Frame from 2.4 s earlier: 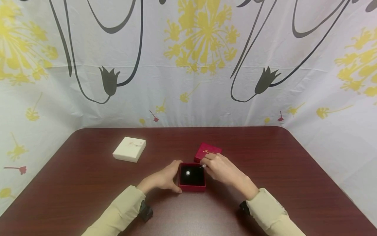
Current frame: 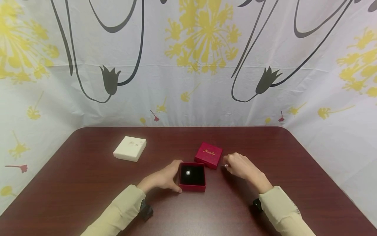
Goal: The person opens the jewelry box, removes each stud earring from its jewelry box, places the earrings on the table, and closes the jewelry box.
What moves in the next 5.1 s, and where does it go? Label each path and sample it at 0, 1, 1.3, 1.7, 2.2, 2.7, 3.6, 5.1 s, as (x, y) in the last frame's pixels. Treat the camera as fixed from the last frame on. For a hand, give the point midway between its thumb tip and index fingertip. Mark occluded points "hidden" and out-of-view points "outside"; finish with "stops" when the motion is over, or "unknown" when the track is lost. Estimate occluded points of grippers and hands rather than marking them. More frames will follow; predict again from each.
right hand: (230, 167) (232, 168) (232, 168) (232, 168) (232, 167) (223, 164) (205, 167) (189, 173)

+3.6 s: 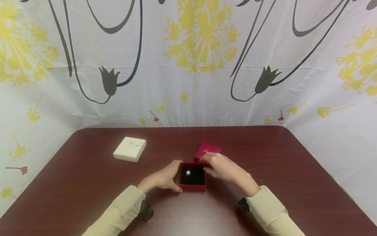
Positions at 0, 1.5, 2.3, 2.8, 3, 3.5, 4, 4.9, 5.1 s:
pearl stud earring: (188, 172) (188, 172) hidden hidden hidden hidden hidden (195, 170) (197, 169)
right hand: (205, 167) (189, 173) (189, 174) (191, 175) (191, 175) (191, 174) (192, 173) (197, 172) (198, 172)

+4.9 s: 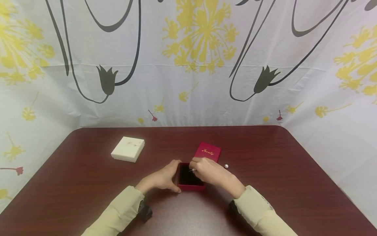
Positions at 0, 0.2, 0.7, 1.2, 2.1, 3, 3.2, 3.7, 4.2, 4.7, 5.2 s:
pearl stud earring: (194, 170) (196, 169) (201, 167) (208, 164) (219, 164) (227, 169) (228, 170) (231, 172) stops
right hand: (196, 172) (197, 172) (202, 169) (211, 165) (222, 167) (230, 170) (231, 171) stops

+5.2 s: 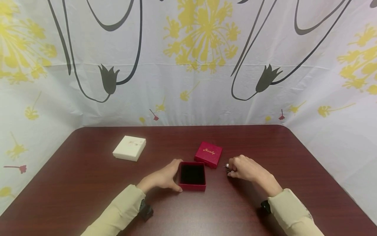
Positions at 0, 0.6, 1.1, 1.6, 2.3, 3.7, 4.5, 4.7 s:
red jewelry box lid: (209, 153) (209, 153) (209, 153) (209, 153) (208, 153) (206, 150) (197, 161) (195, 164)
right hand: (234, 172) (225, 163) (216, 157) (212, 158) (213, 157) (212, 153) (203, 164) (201, 167)

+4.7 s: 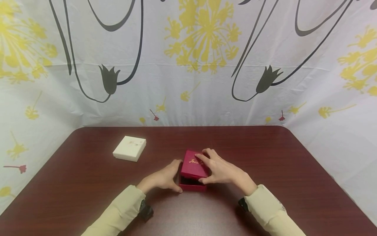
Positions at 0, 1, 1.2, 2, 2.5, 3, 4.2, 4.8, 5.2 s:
red jewelry box lid: (196, 165) (193, 169) (193, 170) stops
right hand: (201, 168) (199, 173) (199, 174) (198, 176) (198, 177) (198, 178) (197, 178) (200, 177) (201, 176)

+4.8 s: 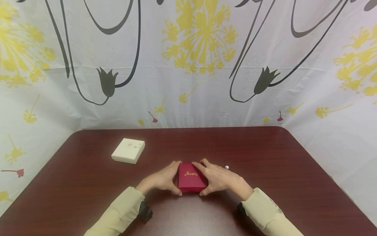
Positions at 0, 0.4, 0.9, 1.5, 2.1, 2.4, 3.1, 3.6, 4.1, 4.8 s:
red jewelry box lid: (191, 176) (192, 175) (194, 166) (192, 155) (193, 148) (194, 146) (194, 142) stops
red jewelry box base with black lining: (191, 190) (192, 189) (194, 180) (194, 167) (195, 158) (197, 156) (197, 151) stops
left hand: (187, 180) (187, 178) (188, 170) (189, 158) (191, 152) (192, 150) (192, 146) (193, 146) (192, 144) (190, 141)
right hand: (199, 179) (200, 177) (201, 168) (203, 156) (206, 149) (207, 147) (207, 144) stops

